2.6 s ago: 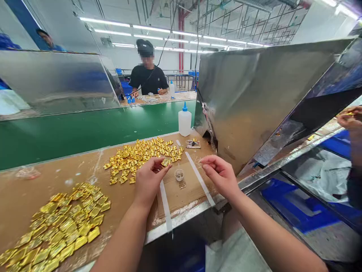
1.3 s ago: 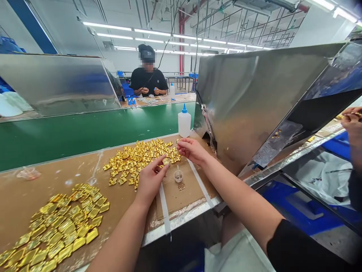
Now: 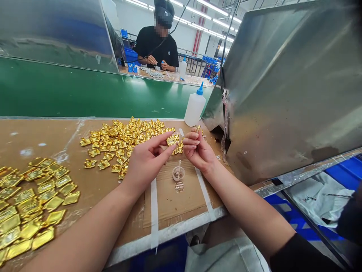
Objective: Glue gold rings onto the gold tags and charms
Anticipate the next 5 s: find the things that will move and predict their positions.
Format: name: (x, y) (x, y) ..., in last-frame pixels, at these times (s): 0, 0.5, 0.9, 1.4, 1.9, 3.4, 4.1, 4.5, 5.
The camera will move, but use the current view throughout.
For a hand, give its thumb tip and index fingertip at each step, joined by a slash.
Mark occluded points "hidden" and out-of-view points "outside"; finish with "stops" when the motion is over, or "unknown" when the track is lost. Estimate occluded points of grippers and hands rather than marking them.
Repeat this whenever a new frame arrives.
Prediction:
gold rectangular tag: (172, 141) (173, 143) (169, 143) (167, 147) (167, 146) (171, 143) (173, 143) (173, 144) (165, 144)
gold ring: (197, 129) (181, 135) (179, 136) (170, 145) (169, 144) (174, 146) (173, 146) (172, 147) (164, 151)
left hand: (176, 147)/(174, 132) (177, 148)/(176, 134) (177, 146)/(174, 138) (177, 149)/(167, 145) (175, 150)/(167, 145) (174, 148)/(173, 143) (174, 146)/(172, 138) (174, 148)/(170, 141) (174, 151)/(162, 134)
right hand: (195, 125)/(194, 135) (181, 137)/(181, 138) (181, 136)/(180, 140) (171, 146)/(171, 148) (169, 145)/(170, 149) (175, 137)/(176, 141) (175, 153)/(175, 151) (175, 154)/(176, 150) (174, 164)/(172, 144)

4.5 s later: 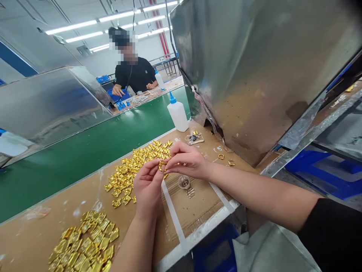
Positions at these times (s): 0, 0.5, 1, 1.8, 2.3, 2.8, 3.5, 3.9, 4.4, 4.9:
gold rectangular tag: (162, 164) (154, 168) (158, 167) (163, 170) (166, 170) (169, 167) (165, 167) (168, 175) (176, 184) (197, 263)
gold ring: (162, 167) (156, 174) (162, 170) (164, 171) hidden hidden hidden hidden hidden (202, 266)
left hand: (165, 166)/(160, 161) (162, 172)/(151, 160) (166, 169)/(158, 158) unknown
right hand: (166, 172)/(167, 168) (168, 181)/(159, 167) (168, 175)/(160, 169) (165, 176)/(162, 168) (174, 170)/(167, 162) (177, 170)/(164, 169) (184, 154)/(173, 151) (184, 150)/(173, 149) (177, 165)/(174, 165) (195, 253)/(206, 255)

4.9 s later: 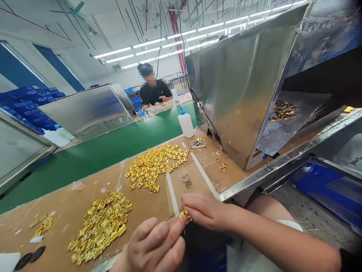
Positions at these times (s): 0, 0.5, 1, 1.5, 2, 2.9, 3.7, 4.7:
thin glue applicator stick: (185, 175) (185, 175) (185, 175) (185, 175) (185, 175) (184, 170) (184, 172) (185, 165)
gold rectangular tag: hidden hidden hidden hidden (109, 194) (167, 168) (170, 168) (173, 168)
left hand: (177, 242)/(178, 241) (167, 189)/(168, 188) (165, 177)/(162, 172) (109, 199)/(107, 197) (113, 193)/(110, 193) (174, 165)/(173, 164) (176, 167)/(175, 164) (178, 168)/(177, 165)
right hand: (184, 211)/(191, 217) (192, 178)/(201, 188) (193, 177)/(201, 186) (192, 179)/(199, 187) (192, 179)/(199, 188) (186, 168)/(191, 170) (185, 170)/(191, 172) (185, 158)/(192, 163)

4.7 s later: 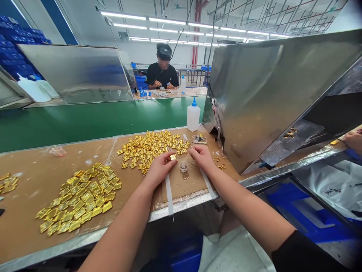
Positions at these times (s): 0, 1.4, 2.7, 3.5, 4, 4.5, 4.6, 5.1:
thin glue applicator stick: (187, 156) (180, 157) (181, 154) (180, 155) (186, 162) (183, 166) stops
right hand: (188, 150)/(194, 156) (181, 151)/(187, 158) (185, 150)/(192, 156) (184, 152)/(191, 158) (187, 161)/(194, 166) (220, 159)/(218, 160) (219, 161)/(217, 162) (209, 158)/(209, 158)

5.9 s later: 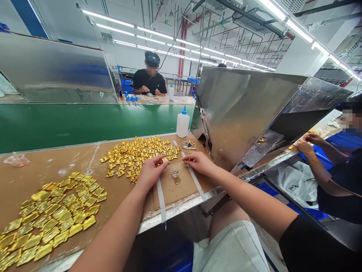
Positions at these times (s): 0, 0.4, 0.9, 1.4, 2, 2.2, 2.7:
gold rectangular tag: (165, 160) (165, 156) (175, 169) (181, 181) (185, 191) (187, 192) (192, 195)
gold ring: (184, 159) (200, 147) (206, 157) (207, 171) (189, 190) (189, 192) (195, 195)
left hand: (170, 160)/(167, 158) (171, 158)/(168, 152) (184, 174)/(179, 160) (189, 188)/(183, 168) (194, 198)/(194, 175) (197, 202)/(200, 178) (194, 200)/(203, 182)
right hand: (183, 162)/(182, 163) (196, 147)/(192, 147) (203, 158)/(201, 159) (202, 171)/(200, 169) (188, 187)/(185, 187) (190, 186)/(187, 188) (196, 191)/(192, 184)

